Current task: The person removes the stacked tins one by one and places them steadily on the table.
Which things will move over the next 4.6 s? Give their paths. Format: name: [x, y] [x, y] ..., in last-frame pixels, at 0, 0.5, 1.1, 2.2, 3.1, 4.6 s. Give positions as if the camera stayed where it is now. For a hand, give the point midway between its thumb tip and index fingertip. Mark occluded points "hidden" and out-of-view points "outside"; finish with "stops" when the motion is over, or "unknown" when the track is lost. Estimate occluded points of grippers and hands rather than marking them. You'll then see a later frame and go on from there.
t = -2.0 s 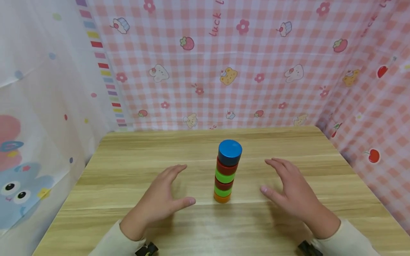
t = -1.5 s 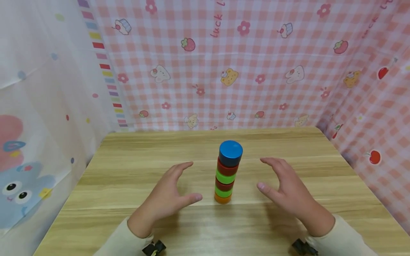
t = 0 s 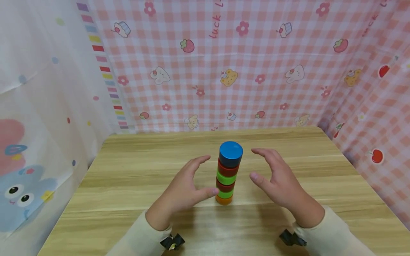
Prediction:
left hand: [214, 169] [217, 166] [221, 162] [227, 158] [231, 157] [231, 159]
right hand: [247, 159] [245, 154] [244, 149] [235, 145] [233, 145] [228, 150]

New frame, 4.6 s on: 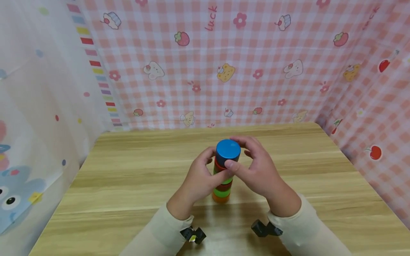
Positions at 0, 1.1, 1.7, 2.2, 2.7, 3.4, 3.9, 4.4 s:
blue round tin: [228, 152] [234, 147] [239, 143] [242, 139] stops
right hand: [225, 149] [230, 145] [235, 141] [238, 137] stops

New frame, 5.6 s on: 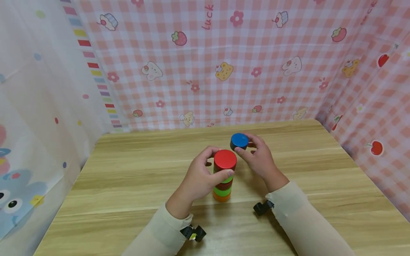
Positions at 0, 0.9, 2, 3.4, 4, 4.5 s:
blue round tin: [239, 142] [238, 145] [238, 148] [238, 153] [237, 157] [237, 157]
right hand: [235, 140] [234, 143] [235, 145] [234, 151] [232, 155] [232, 156]

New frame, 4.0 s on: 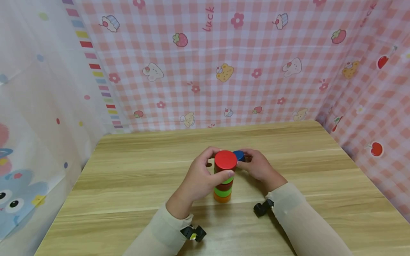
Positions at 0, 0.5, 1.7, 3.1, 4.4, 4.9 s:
right hand: [233, 155] [233, 157] [234, 158] [238, 143] [232, 140] [224, 151]

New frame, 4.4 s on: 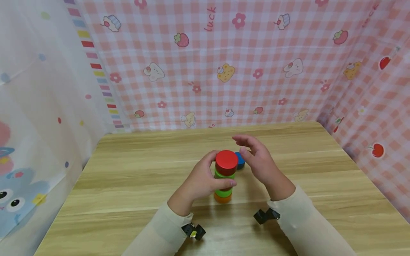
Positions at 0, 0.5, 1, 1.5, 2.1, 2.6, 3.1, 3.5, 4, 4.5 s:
red round tin: [226, 162] [226, 162] [226, 162] [226, 162] [228, 160] [232, 156] [235, 153] [239, 149] [244, 146] [248, 144]
right hand: [233, 141] [225, 151] [220, 157] [219, 159] [221, 157] [225, 154] [229, 150] [233, 146] [239, 142] [242, 140]

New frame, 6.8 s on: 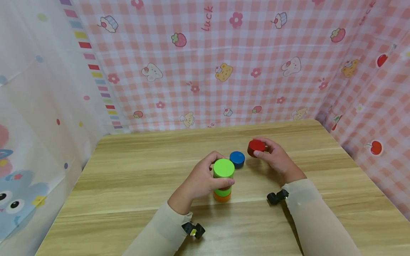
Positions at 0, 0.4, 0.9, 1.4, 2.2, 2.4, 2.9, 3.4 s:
red round tin: [256, 148] [256, 149] [256, 150] [256, 152] [254, 155] stops
right hand: [250, 144] [251, 145] [251, 147] [249, 150] [249, 153] [250, 153] [250, 152] [251, 147]

